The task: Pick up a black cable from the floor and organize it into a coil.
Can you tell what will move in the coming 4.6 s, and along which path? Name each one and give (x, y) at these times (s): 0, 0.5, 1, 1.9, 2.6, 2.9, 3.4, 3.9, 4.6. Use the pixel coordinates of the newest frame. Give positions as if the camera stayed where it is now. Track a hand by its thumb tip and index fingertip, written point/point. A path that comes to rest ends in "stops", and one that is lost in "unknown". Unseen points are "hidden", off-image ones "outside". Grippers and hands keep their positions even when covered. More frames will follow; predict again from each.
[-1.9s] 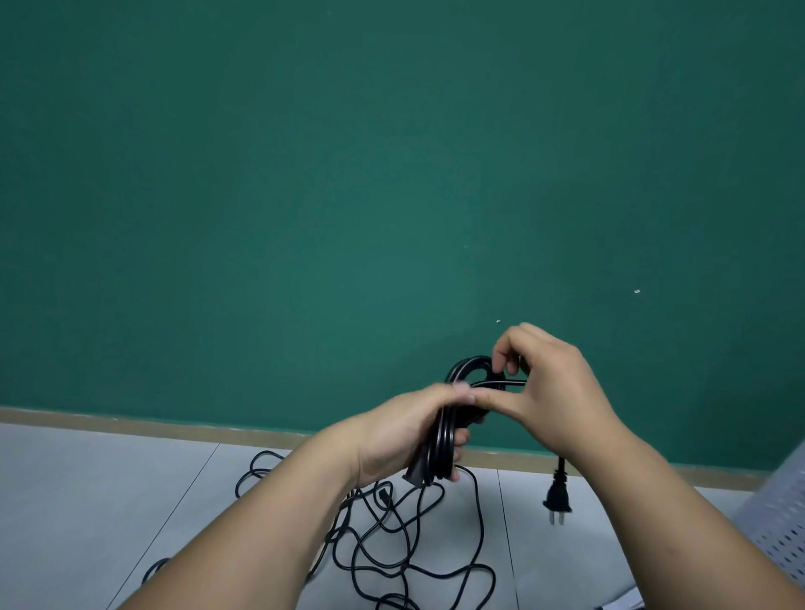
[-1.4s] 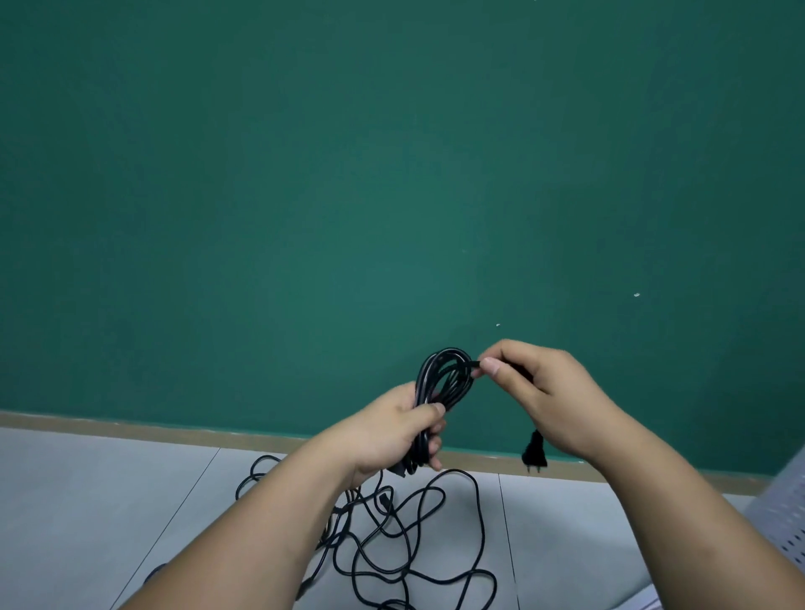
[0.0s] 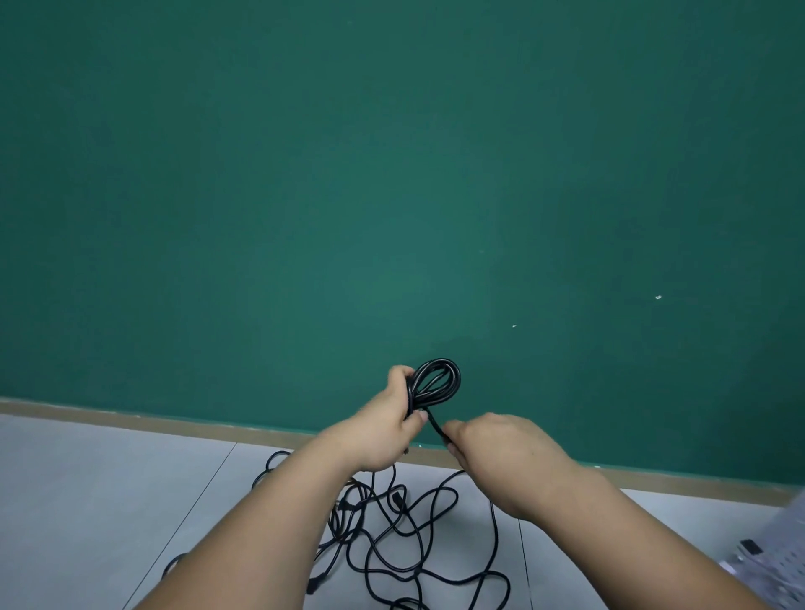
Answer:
black power cable: (425, 394) (502, 442) (476, 380) (446, 366) (468, 360) (469, 352) (489, 362) (470, 349) (458, 371)
left hand: (425, 406)/(418, 376) (496, 465)/(487, 432) (483, 397)/(469, 359) (448, 358)/(448, 352) (470, 361)/(474, 346) (467, 363)/(469, 341) (488, 385)/(486, 347) (476, 358)/(473, 325) (457, 352)/(473, 345)
right hand: (458, 442)/(464, 449) (484, 407)/(498, 406) (490, 389)/(501, 418) (456, 377)/(452, 376) (475, 350)/(475, 384) (471, 346)/(479, 381) (493, 362)/(495, 352) (486, 360)/(479, 333) (466, 366)/(464, 365)

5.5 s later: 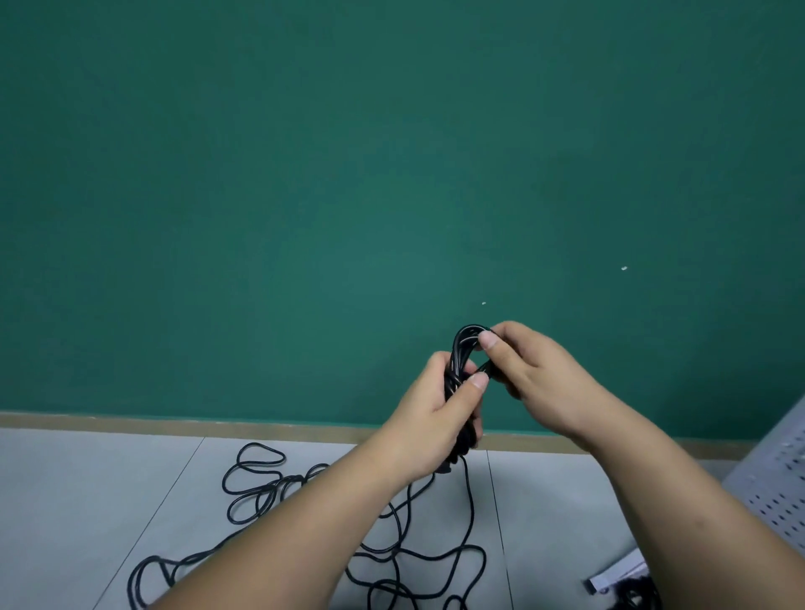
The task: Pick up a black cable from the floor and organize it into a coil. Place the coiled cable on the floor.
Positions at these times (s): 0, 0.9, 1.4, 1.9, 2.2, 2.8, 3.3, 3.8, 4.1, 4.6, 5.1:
black power cable: (462, 377) (551, 453) (602, 562) outside (592, 604) (582, 592) (573, 585) (576, 594) stops
black power cable: hidden (422, 602) (422, 602) (422, 602) (422, 602) (422, 602) outside outside outside outside (458, 567)
left hand: (484, 375)/(473, 377) (552, 466)/(527, 455) (622, 555)/(590, 566) outside outside outside/(523, 603) outside/(455, 600) outside outside outside (449, 559)/(454, 556)
right hand: (482, 334)/(480, 354) (538, 406)/(558, 436) (638, 570)/(633, 593) outside outside outside outside/(586, 599) outside outside outside (480, 571)/(467, 566)

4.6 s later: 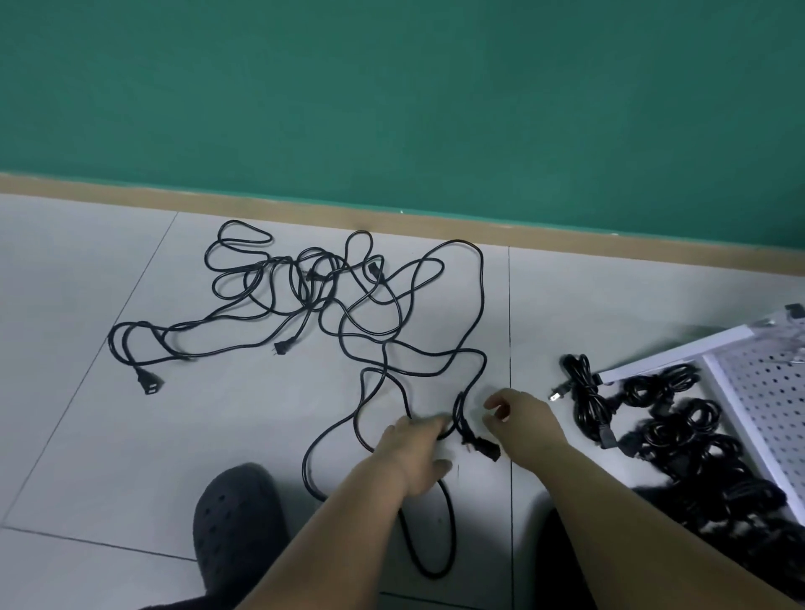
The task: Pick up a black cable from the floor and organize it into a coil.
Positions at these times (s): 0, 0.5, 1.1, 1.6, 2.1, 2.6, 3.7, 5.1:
black power cable: (443, 434) (467, 356) (610, 55) hidden outside outside outside outside
left hand: (447, 460)/(449, 420) (455, 347)/(462, 345) outside unknown
right hand: (490, 415)/(488, 408) (490, 361)/(476, 355) outside unknown

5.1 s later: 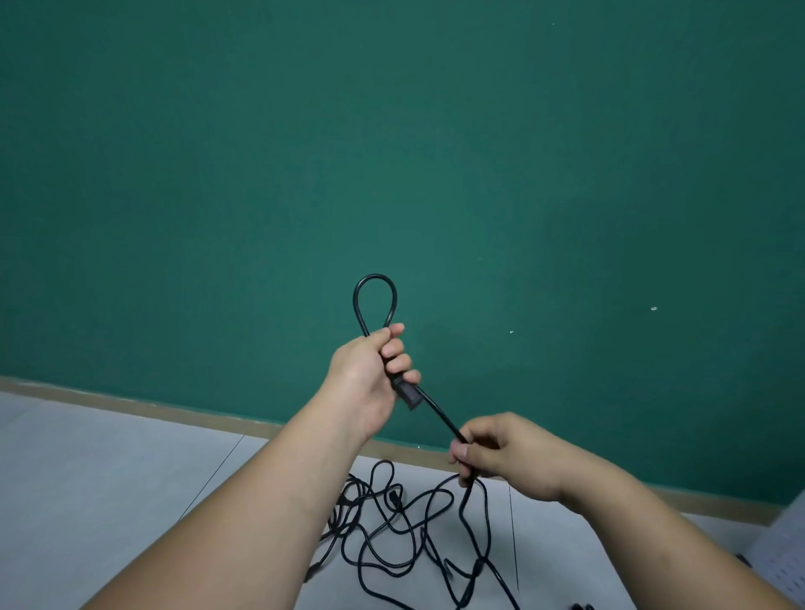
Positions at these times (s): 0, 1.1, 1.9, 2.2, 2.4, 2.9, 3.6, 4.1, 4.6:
black power cable: (396, 377) (479, 377) (483, 392) (480, 393) (480, 386) (465, 371) (483, 389) (487, 387) (498, 402)
left hand: (389, 337)/(402, 331) (487, 350)/(488, 383) (479, 419)/(509, 390) (483, 416)/(505, 386) (463, 341)/(501, 379) (446, 362)/(471, 346) (475, 398)/(498, 391) (496, 359)/(509, 392) (509, 372)/(521, 416)
right hand: (458, 445)/(459, 462) (501, 369)/(513, 348) (520, 347)/(520, 335) (515, 356)/(511, 335) (516, 357)/(511, 332) (496, 361)/(504, 332) (512, 341)/(503, 357) (518, 333)/(509, 336) (509, 332)/(502, 340)

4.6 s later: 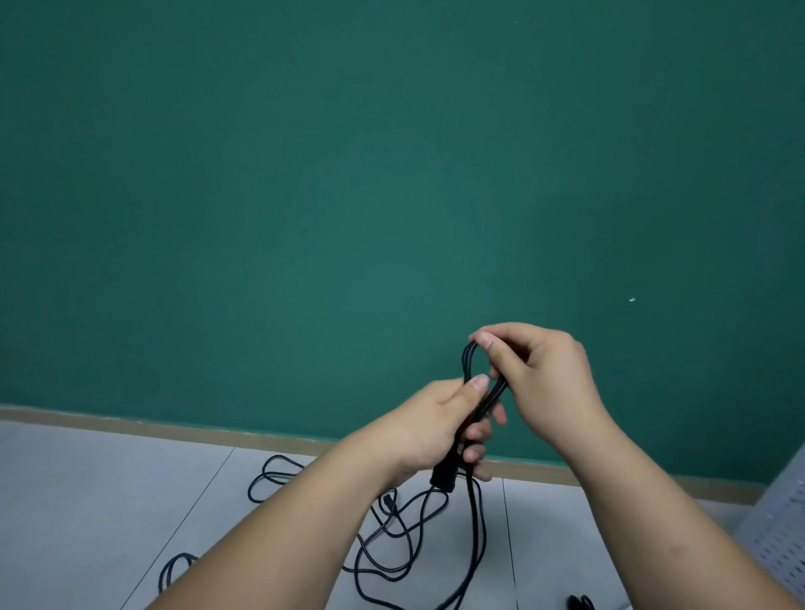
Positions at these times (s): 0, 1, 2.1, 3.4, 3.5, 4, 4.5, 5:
black power cable: (475, 405) (313, 345) (437, 359) (470, 384) (470, 386) (437, 370) (379, 339) (435, 364)
left hand: (485, 375)/(499, 417) (303, 313)/(322, 328) (441, 353)/(452, 370) (462, 325)/(506, 386) (468, 331)/(499, 385) (451, 343)/(452, 368) (388, 319)/(390, 332) (440, 340)/(444, 372)
right hand: (484, 334)/(477, 342) (440, 409)/(450, 417) (485, 355)/(481, 354) (502, 323)/(496, 322) (501, 322)/(494, 322) (492, 338)/(466, 358) (425, 457)/(425, 453) (474, 359)/(476, 350)

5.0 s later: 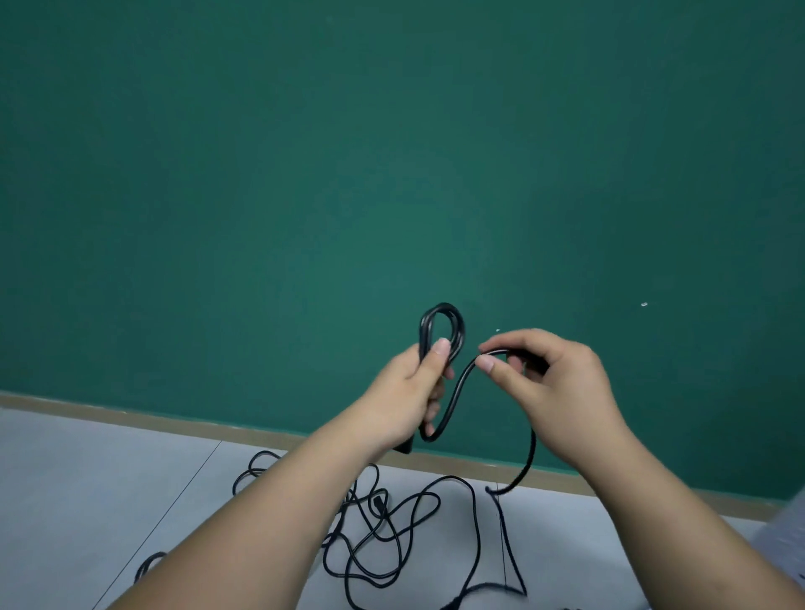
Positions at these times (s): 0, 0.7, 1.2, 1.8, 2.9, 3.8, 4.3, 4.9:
black power cable: (436, 367) (450, 379) (485, 394) (477, 398) (368, 339) (465, 389) (457, 373) (475, 401)
left hand: (443, 341)/(446, 376) (468, 371)/(460, 397) (510, 389)/(501, 406) (499, 371)/(495, 393) (379, 323)/(382, 332) (484, 394)/(482, 406) (465, 368)/(474, 378) (490, 411)/(490, 425)
right hand: (481, 363)/(483, 353) (509, 354)/(507, 362) (514, 331)/(521, 344) (499, 331)/(500, 355) (447, 454)/(445, 456) (508, 342)/(518, 341) (491, 352)/(490, 360) (502, 338)/(483, 331)

